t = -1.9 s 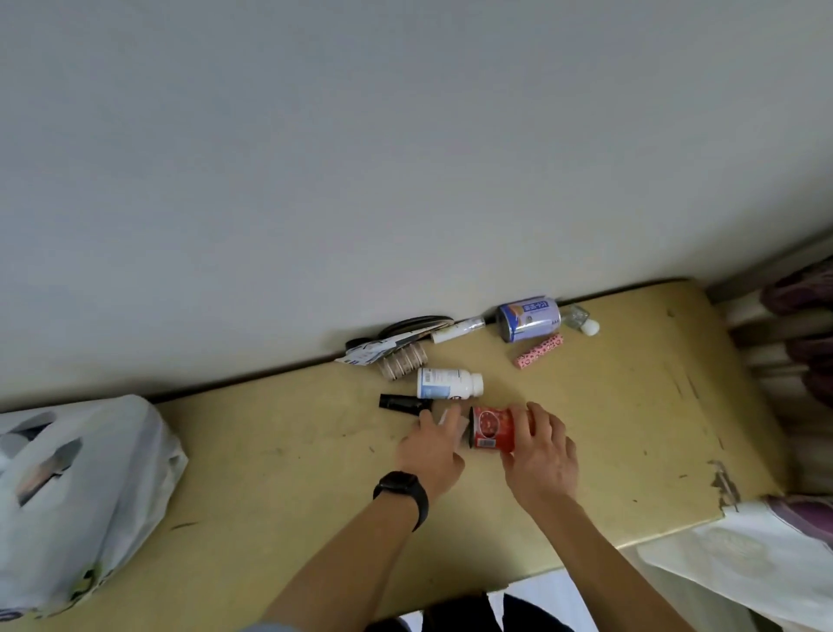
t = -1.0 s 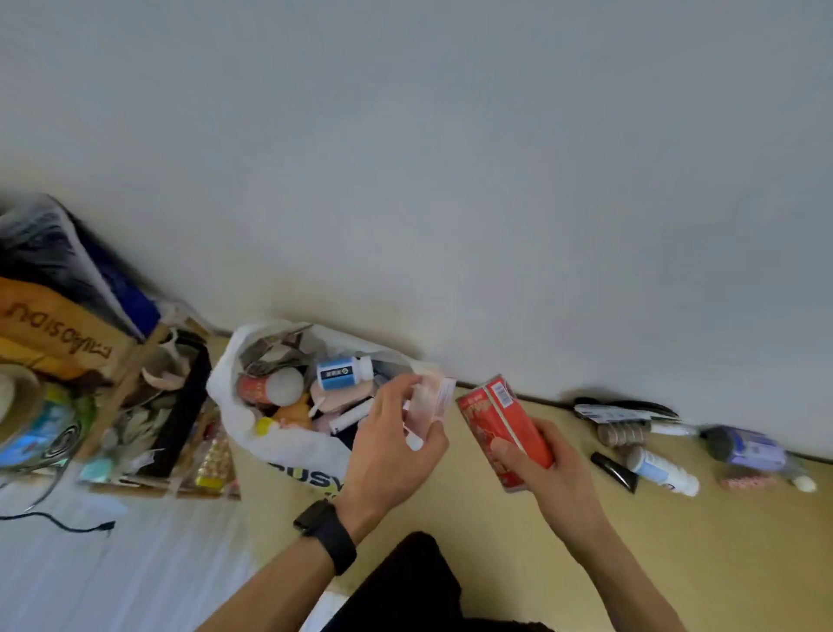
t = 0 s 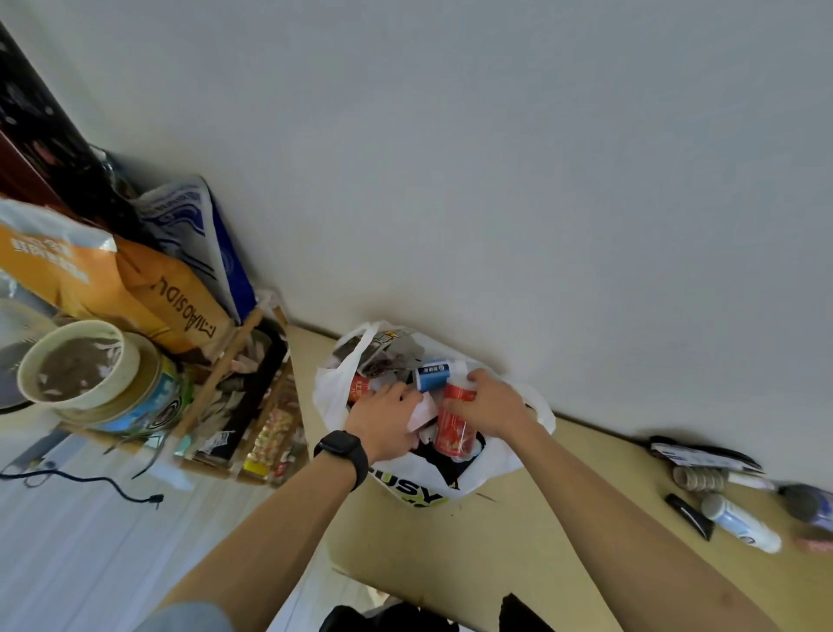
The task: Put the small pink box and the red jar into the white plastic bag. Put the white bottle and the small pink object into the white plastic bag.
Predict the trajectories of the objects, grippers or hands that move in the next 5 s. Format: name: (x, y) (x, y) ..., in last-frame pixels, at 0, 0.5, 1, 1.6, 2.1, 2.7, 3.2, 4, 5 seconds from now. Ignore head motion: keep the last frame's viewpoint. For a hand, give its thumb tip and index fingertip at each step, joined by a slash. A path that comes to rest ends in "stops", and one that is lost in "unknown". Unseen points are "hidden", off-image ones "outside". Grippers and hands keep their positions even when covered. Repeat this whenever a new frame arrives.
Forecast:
red jar: (457, 420) (473, 399) (483, 398) stops
white bottle with pale blue label: (741, 524) (741, 524) (741, 524) (741, 524) (741, 524) (750, 534) (801, 570) outside (435, 408)
pink patterned stick: (815, 545) (815, 545) (815, 545) (815, 545) (815, 545) (815, 543) (802, 596) outside (457, 429)
left hand: (416, 431)/(419, 391) (424, 420)/(430, 397) (522, 430)/(530, 393) outside outside/(828, 575) (744, 547)/(760, 525) (814, 589)/(801, 548) outside (427, 409)/(422, 369)
right hand: (445, 399)/(467, 379) (469, 419)/(474, 403) (629, 484)/(623, 467) outside outside outside/(831, 552) outside outside (482, 436)/(474, 422)

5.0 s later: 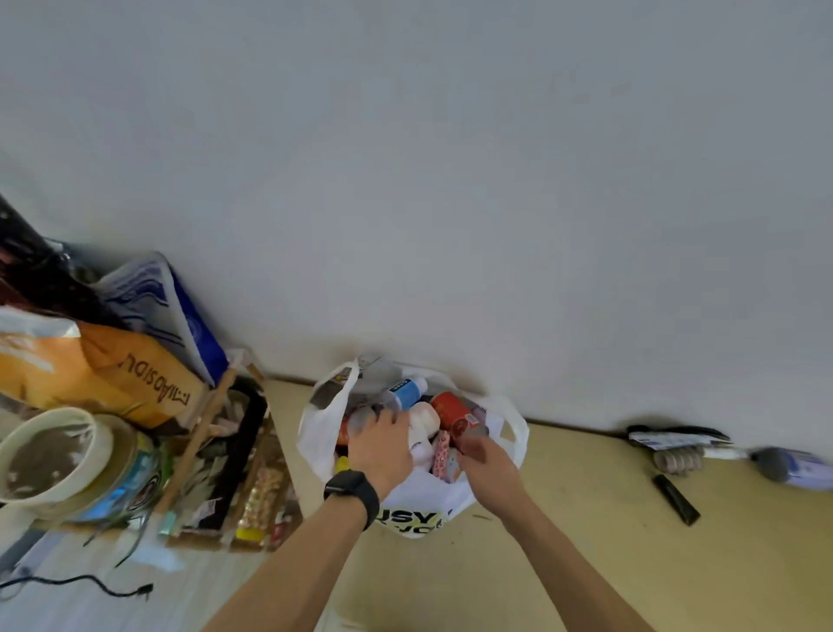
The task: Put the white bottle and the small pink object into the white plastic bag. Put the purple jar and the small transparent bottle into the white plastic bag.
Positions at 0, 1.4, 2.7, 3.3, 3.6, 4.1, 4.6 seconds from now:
white bottle with pale blue label: (416, 437) hidden hidden (405, 417) stops
purple can: (794, 468) (794, 468) (801, 469) (824, 610) outside outside (414, 509)
small clear bottle with white cap: outside outside outside outside outside outside (543, 543)
left hand: (408, 439)/(398, 401) outside (816, 494)/(816, 460) outside/(807, 578) outside outside (449, 516)/(402, 495)
right hand: (462, 456)/(453, 444) outside outside/(826, 479) outside outside outside (537, 530)/(530, 538)

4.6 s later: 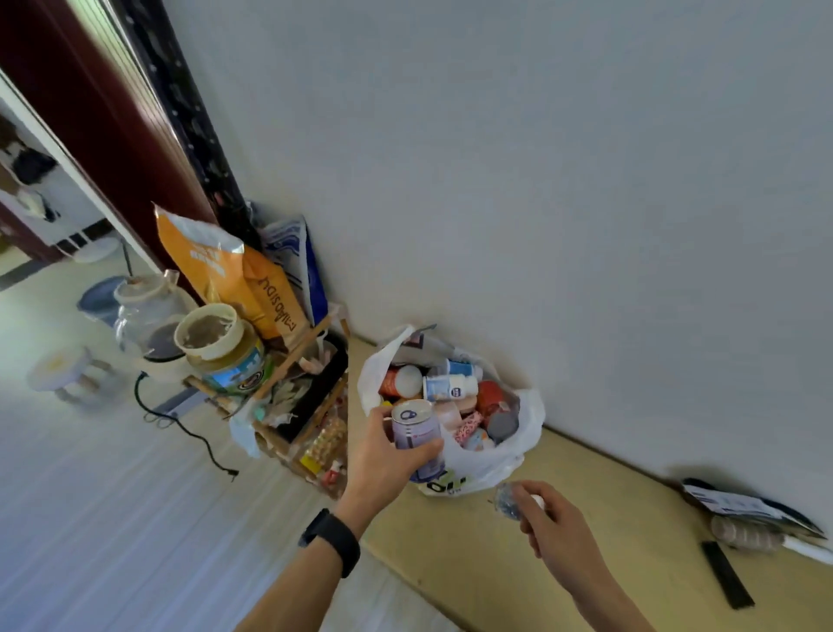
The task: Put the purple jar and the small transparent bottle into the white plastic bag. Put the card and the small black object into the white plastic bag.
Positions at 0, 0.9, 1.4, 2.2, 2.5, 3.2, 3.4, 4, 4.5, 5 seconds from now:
purple can: (418, 439) (481, 427) (488, 433) (513, 442) stops
small clear bottle with white cap: (515, 502) (513, 395) (514, 381) (511, 401) (500, 401) (491, 418) stops
colorful printed card: (748, 507) (748, 507) (748, 507) (748, 507) (748, 507) (748, 507) (748, 507) (748, 507) (773, 516) (636, 422)
small black tube: (726, 575) (726, 575) (726, 575) (726, 575) (726, 575) (726, 575) (726, 575) (726, 575) (714, 586) (684, 543)
left hand: (439, 446)/(408, 419) (493, 407)/(471, 382) (472, 407)/(475, 390) (393, 327)/(381, 344) (393, 329)/(387, 337) (399, 342)/(397, 312) (469, 370)/(476, 338) (723, 536)/(729, 487) (762, 504)/(741, 505) (609, 416)/(606, 431)
right hand: (515, 491)/(507, 496) (528, 390)/(509, 408) (530, 372)/(514, 390) (509, 384)/(512, 400) (493, 398)/(509, 403) (488, 427)/(493, 407) (532, 434)/(532, 417) (751, 598)/(772, 603) (725, 600)/(732, 604) (676, 536)/(667, 541)

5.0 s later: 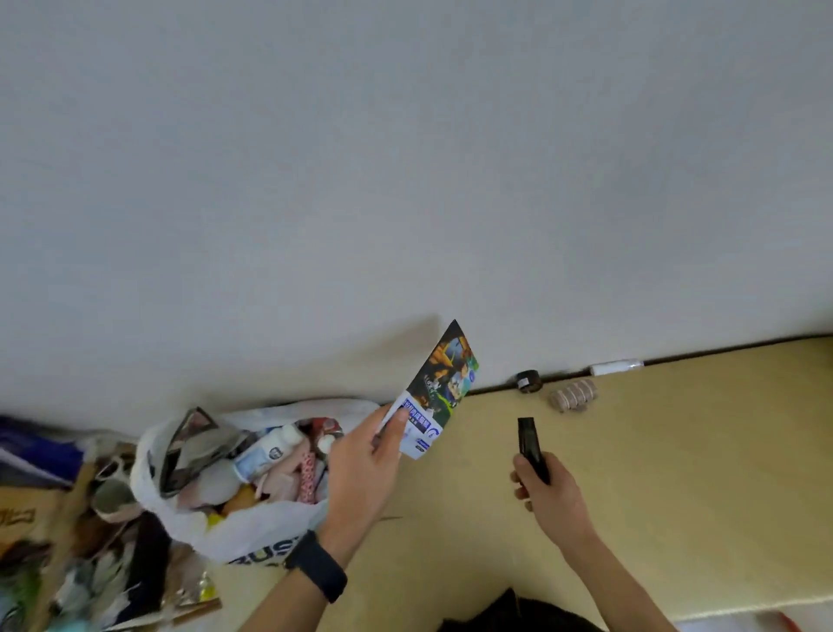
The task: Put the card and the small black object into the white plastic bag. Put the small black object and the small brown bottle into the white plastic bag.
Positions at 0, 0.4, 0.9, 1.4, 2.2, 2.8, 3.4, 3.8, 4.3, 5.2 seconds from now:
colorful printed card: (433, 390) (271, 432) (287, 454) (273, 460) (307, 470) (311, 490) (273, 486) stops
small black tube: (531, 450) (380, 429) (327, 448) (332, 449) (361, 485) (361, 485) hidden hidden hidden hidden
small black round object: (527, 381) (527, 381) (527, 381) (527, 381) (527, 381) (527, 381) (527, 381) (535, 378) (525, 409) (287, 478)
small brown ribbed bottle: (571, 395) (571, 395) (571, 395) (571, 395) (571, 395) (571, 395) (571, 395) (571, 395) (577, 441) (425, 452)
white plastic bag with lettering: (254, 482) (254, 482) (254, 482) (254, 482) (293, 476) (299, 476) (299, 460) stops
left hand: (400, 412)/(407, 424) (194, 474)/(208, 466) (209, 471)/(223, 449) (185, 466)/(221, 447) (256, 460)/(280, 431) (288, 445)/(300, 414) (501, 405)/(511, 371) (525, 401)/(546, 370) (514, 413)/(523, 392) (266, 473)/(273, 467)
right hand: (518, 458)/(515, 466) (349, 452)/(350, 459) (291, 474)/(306, 471) (312, 472)/(324, 461) (367, 455)/(368, 430) (361, 442)/(365, 426) (570, 450)/(574, 433) (581, 408)/(585, 374) (583, 446)/(579, 426) (378, 450)/(362, 471)

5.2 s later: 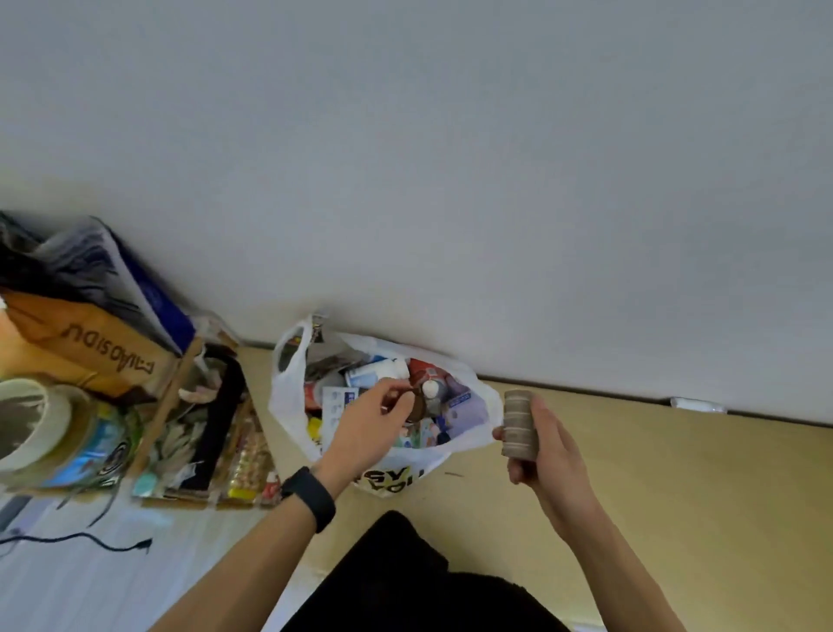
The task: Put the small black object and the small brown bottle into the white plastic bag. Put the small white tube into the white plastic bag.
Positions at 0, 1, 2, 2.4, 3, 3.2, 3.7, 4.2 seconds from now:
small black round object: (410, 405) (398, 422) (437, 437) stops
small brown ribbed bottle: (519, 425) (447, 415) stops
small white tube: (698, 405) (698, 405) (698, 405) (698, 405) (698, 405) (698, 405) (723, 401) (699, 397)
white plastic bag with lettering: (380, 410) (387, 410) (383, 408) (374, 391) stops
left hand: (410, 393)/(414, 390) (380, 419)/(391, 396) (412, 441)/(408, 442) (447, 403)/(451, 396) (637, 442)/(636, 421) (670, 459)/(669, 433) (699, 408)/(752, 427) (687, 424)/(723, 423)
right hand: (535, 402)/(506, 418) (474, 416)/(490, 407) (499, 399)/(491, 407) (517, 404)/(522, 390) (692, 504)/(693, 488) (719, 505)/(731, 493) (728, 467)/(757, 456) (728, 466)/(756, 455)

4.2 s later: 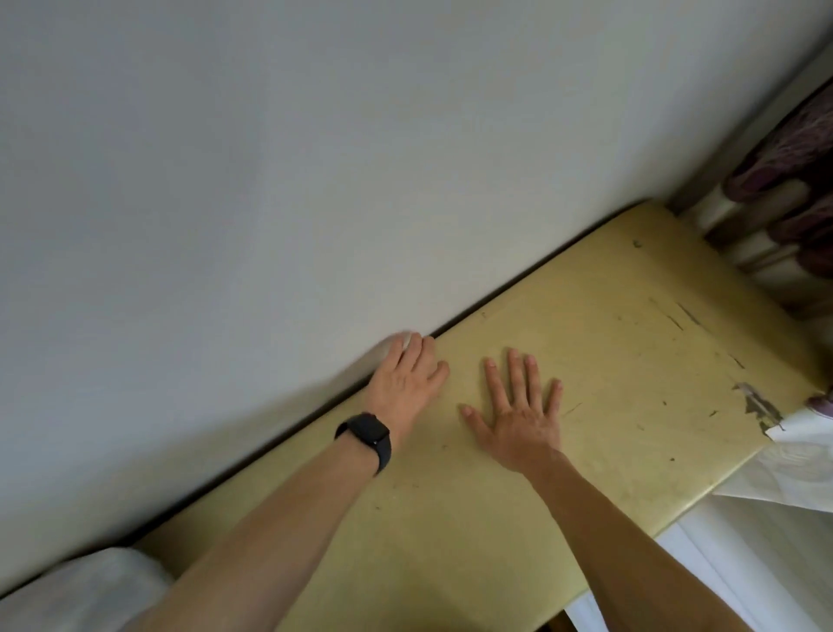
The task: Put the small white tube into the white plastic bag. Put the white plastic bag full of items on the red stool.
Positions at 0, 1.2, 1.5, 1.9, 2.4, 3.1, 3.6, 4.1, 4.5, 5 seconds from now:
small white tube: (409, 340) outside outside outside outside outside outside outside hidden hidden
white plastic bag with lettering: (85, 593) (134, 607) (118, 623) (124, 620) (126, 618) (139, 612) (148, 603) outside outside outside
left hand: (402, 392)/(439, 357) outside outside outside outside outside outside outside outside unknown
right hand: (468, 403)/(494, 359) outside outside outside outside outside outside outside outside unknown

